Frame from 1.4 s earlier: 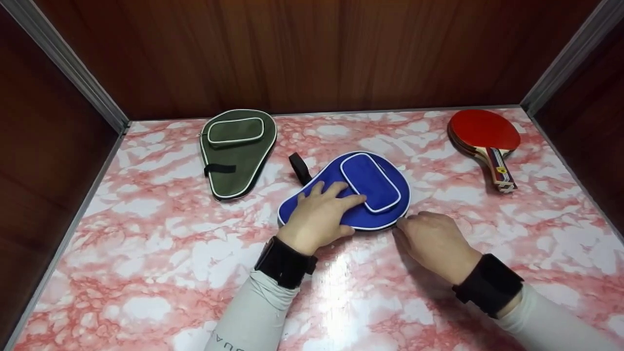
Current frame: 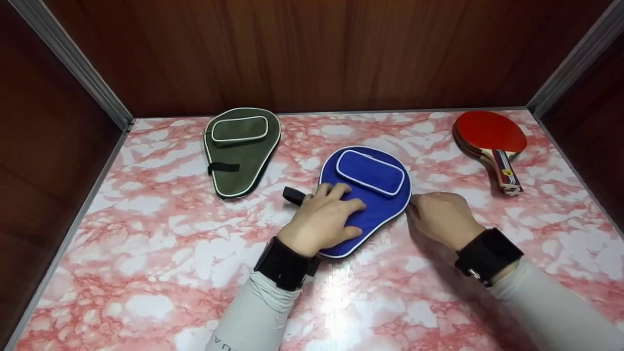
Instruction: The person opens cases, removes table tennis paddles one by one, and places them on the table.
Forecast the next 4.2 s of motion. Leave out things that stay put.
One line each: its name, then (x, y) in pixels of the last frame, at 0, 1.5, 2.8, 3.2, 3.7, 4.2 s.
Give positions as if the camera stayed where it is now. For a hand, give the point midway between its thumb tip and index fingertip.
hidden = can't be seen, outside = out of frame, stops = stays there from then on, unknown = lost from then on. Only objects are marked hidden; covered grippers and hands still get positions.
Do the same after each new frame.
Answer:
right hand: (418, 207) (396, 231) (383, 242) (398, 233) (403, 219) (404, 229)

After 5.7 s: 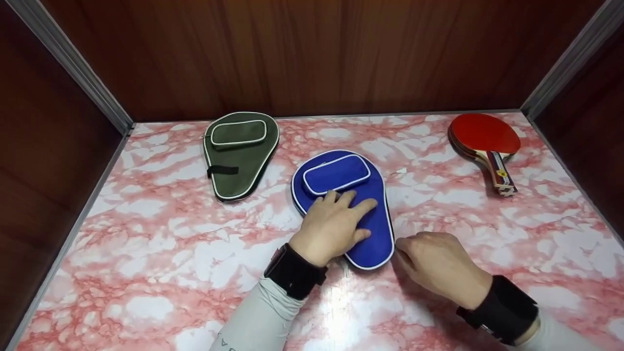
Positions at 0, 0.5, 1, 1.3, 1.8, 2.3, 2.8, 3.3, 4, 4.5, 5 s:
left hand: (377, 215) (378, 222) (379, 221) (378, 221) (379, 221) (379, 221) (379, 220) (380, 218) (384, 226) (368, 207) (365, 203)
right hand: (408, 252) (417, 224) (420, 237) (417, 251) (410, 260) (400, 264) (385, 265) (388, 263) (414, 230) (402, 215) (394, 212)

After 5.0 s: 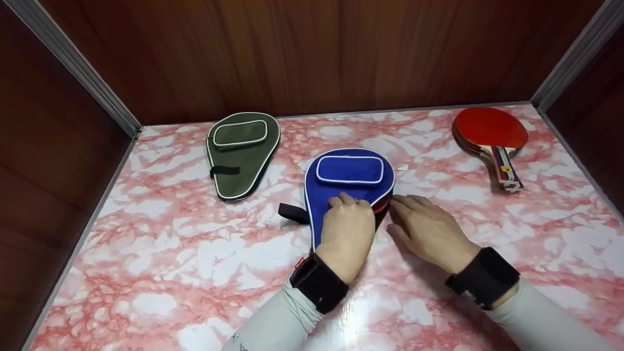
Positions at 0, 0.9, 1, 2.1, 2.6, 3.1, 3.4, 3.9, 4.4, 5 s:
blue paddle case: (347, 198) (336, 187) (333, 188) (321, 191) stops
red paddle with orange handle: hidden (362, 179) (362, 179) (362, 179) (360, 179) (362, 178) (363, 178) (372, 174) (404, 150) (414, 146)
left hand: (363, 202) (326, 184) (310, 182) (286, 198) (290, 195) stops
right hand: (394, 210) (402, 188) (402, 188) (375, 202) (373, 213) (383, 211) (387, 212) (398, 207) (422, 182) (429, 176)

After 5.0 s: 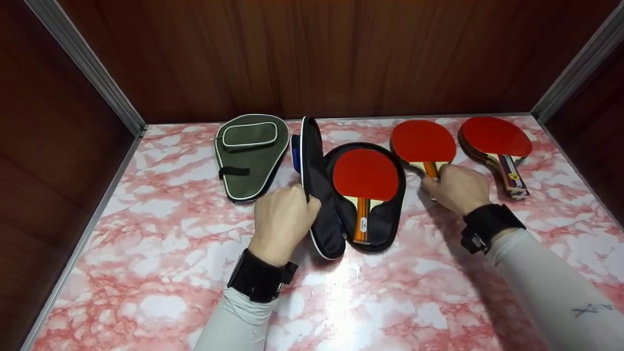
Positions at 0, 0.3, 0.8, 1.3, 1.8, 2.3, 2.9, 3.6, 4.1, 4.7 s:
red paddle with orange handle: (365, 185) (365, 185) (365, 185) (365, 185) (365, 185) (362, 188) (357, 189) (361, 186) (388, 168) (420, 156)
right hand: (438, 182) (440, 184) (440, 186) (435, 181) (377, 209) (364, 220) (369, 221) (380, 218) (409, 201) (434, 189)

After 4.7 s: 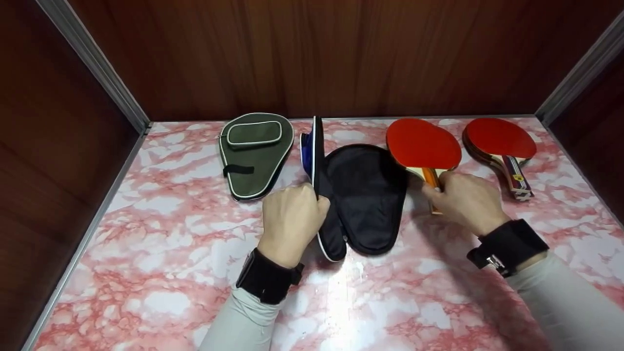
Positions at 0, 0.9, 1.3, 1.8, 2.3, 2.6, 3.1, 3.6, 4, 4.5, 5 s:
blue paddle case: (349, 195) (349, 195) (348, 195) (349, 195) (349, 194) (349, 194) (349, 194) (360, 190) (367, 186) (367, 188) (368, 195)
red paddle with orange handle: (426, 156) (444, 151) (443, 150) (435, 150) stops
left hand: (316, 200) (317, 200) (317, 200) (317, 199) (318, 199) (318, 201) (318, 200) (344, 193) (369, 191) (390, 198) (394, 208)
right hand: (439, 189) (458, 184) (455, 181) (448, 179) (447, 181) (447, 182) (445, 184) (458, 183) (441, 207) (432, 211) (433, 210)

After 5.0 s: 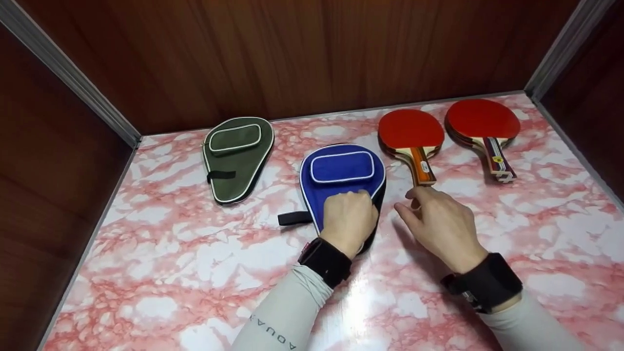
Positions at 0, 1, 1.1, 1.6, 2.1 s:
blue paddle case: (342, 190) (342, 195) (341, 194) (333, 179) hidden
left hand: (370, 201) (364, 241) (362, 241) (352, 221) unknown
right hand: (406, 200) (402, 200) (399, 200) (393, 199) unknown

